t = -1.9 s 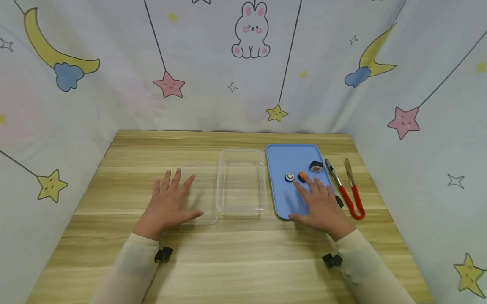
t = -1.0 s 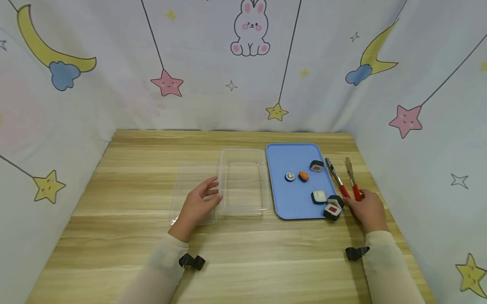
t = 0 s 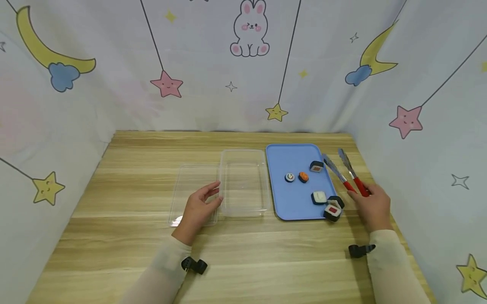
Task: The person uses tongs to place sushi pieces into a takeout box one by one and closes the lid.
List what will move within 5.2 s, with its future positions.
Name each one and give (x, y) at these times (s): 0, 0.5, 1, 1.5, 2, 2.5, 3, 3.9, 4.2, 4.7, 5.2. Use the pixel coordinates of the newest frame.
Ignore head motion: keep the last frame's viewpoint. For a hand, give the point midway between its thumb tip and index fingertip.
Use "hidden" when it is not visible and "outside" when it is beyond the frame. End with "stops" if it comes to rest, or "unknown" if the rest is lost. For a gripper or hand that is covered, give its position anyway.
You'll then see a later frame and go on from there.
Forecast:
red-handled metal tongs: (348, 177) (338, 185) (336, 178) (336, 176) (336, 177) (331, 168) (288, 157) (249, 167) (252, 164) (310, 167) (330, 187)
square sushi with orange center: (317, 166) (317, 166) (317, 164) (316, 164) (315, 166) (306, 154) (259, 148) (228, 170) stops
right hand: (347, 186) (344, 192) (343, 186) (341, 184) (342, 185) (336, 176) (296, 164) (257, 171) (262, 167) (316, 174) (338, 194)

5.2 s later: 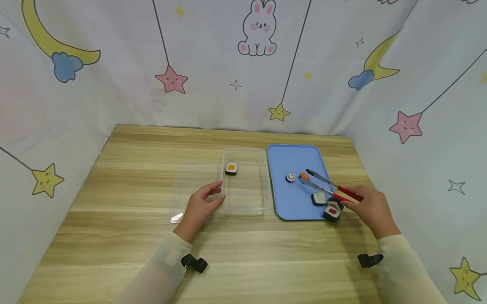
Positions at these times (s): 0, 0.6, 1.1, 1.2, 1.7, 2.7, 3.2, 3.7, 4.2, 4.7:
red-handled metal tongs: (333, 188) (331, 183) (294, 163) (284, 162) (266, 163) (298, 161) (319, 188) (319, 186) (305, 167) (262, 174)
small round sushi with orange roe: (304, 177) (302, 170) (262, 155) (253, 157) (243, 164) stops
small round white-topped sushi: (290, 177) (290, 177) (290, 177) (290, 177) (290, 177) (290, 177) (290, 177) (291, 175) (272, 155) (231, 173)
right hand: (337, 196) (336, 190) (300, 169) (289, 168) (271, 167) (302, 168) (323, 194) (323, 193) (310, 175) (267, 178)

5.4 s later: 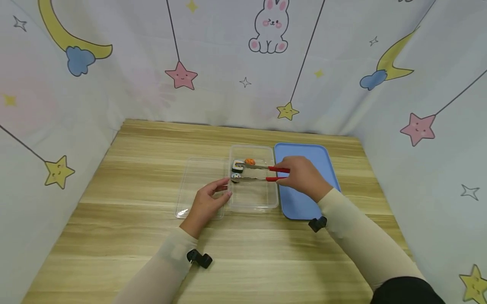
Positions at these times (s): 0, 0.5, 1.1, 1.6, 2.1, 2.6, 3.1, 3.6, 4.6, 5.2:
red-handled metal tongs: (265, 173) (322, 175) (355, 209) (353, 207) (349, 198) (349, 200) (347, 195) (317, 175) (273, 173) (348, 187)
square sushi with pale green center: (325, 199) (325, 199) (325, 199) (325, 199) (319, 191) (320, 191) (315, 184) (282, 165) (247, 175) (247, 176)
right hand: (270, 177) (326, 183) (359, 217) (358, 213) (355, 206) (353, 207) (352, 203) (321, 181) (278, 177) (351, 195)

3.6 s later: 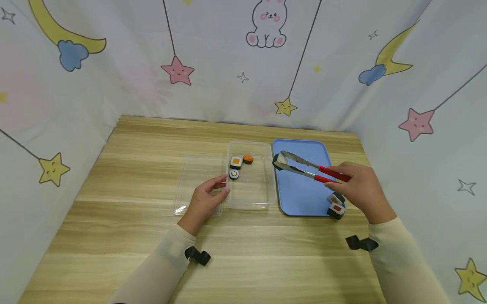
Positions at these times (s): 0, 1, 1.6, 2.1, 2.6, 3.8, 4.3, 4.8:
red-handled metal tongs: (315, 171) (271, 169) (346, 183) (371, 211) (355, 202) (345, 197) (333, 185) (282, 181)
square sushi with pale green center: (280, 161) (245, 172) stops
square sushi with orange center: (336, 198) (336, 198) (336, 198) (336, 198) (321, 191) (313, 183) (297, 171) (247, 177)
right hand: (320, 177) (276, 174) (349, 191) (375, 218) (359, 208) (347, 204) (336, 192) (287, 186)

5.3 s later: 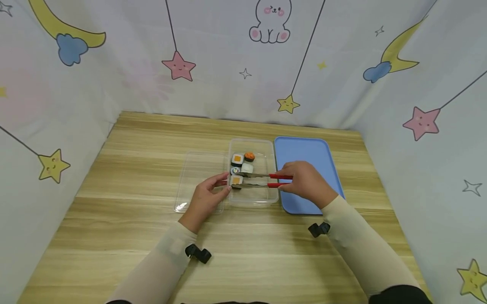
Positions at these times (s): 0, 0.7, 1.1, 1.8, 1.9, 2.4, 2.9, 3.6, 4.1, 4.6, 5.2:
red-handled metal tongs: (266, 181) (293, 179) (360, 208) (376, 230) (375, 229) (350, 198) (299, 179) (279, 177) (279, 178) (335, 162) (356, 179)
square sushi with red center: (338, 210) (338, 210) (338, 210) (338, 209) (337, 206) (311, 179) (263, 172) (251, 181) (256, 182) stops
right hand: (272, 183) (299, 184) (364, 214) (381, 239) (379, 237) (354, 205) (304, 184) (285, 180) (284, 180) (334, 170) (354, 185)

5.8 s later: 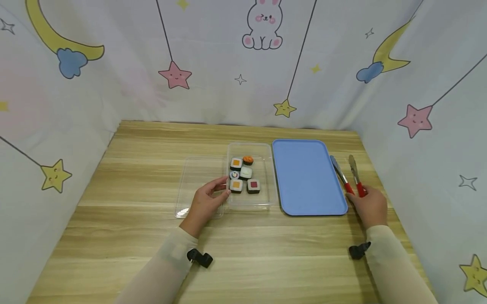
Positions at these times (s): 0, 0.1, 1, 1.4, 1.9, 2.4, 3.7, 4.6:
clear plastic lid: (201, 187) (201, 187) (201, 187) (201, 187) (202, 187) (202, 187) (207, 169) (227, 149)
left hand: (226, 184) (225, 183) (195, 176) (193, 177) (190, 177) (182, 176) (181, 163) (202, 151)
right hand: (347, 190) (349, 187) (210, 215) (205, 213) (209, 206) (207, 204) (227, 171) (249, 157)

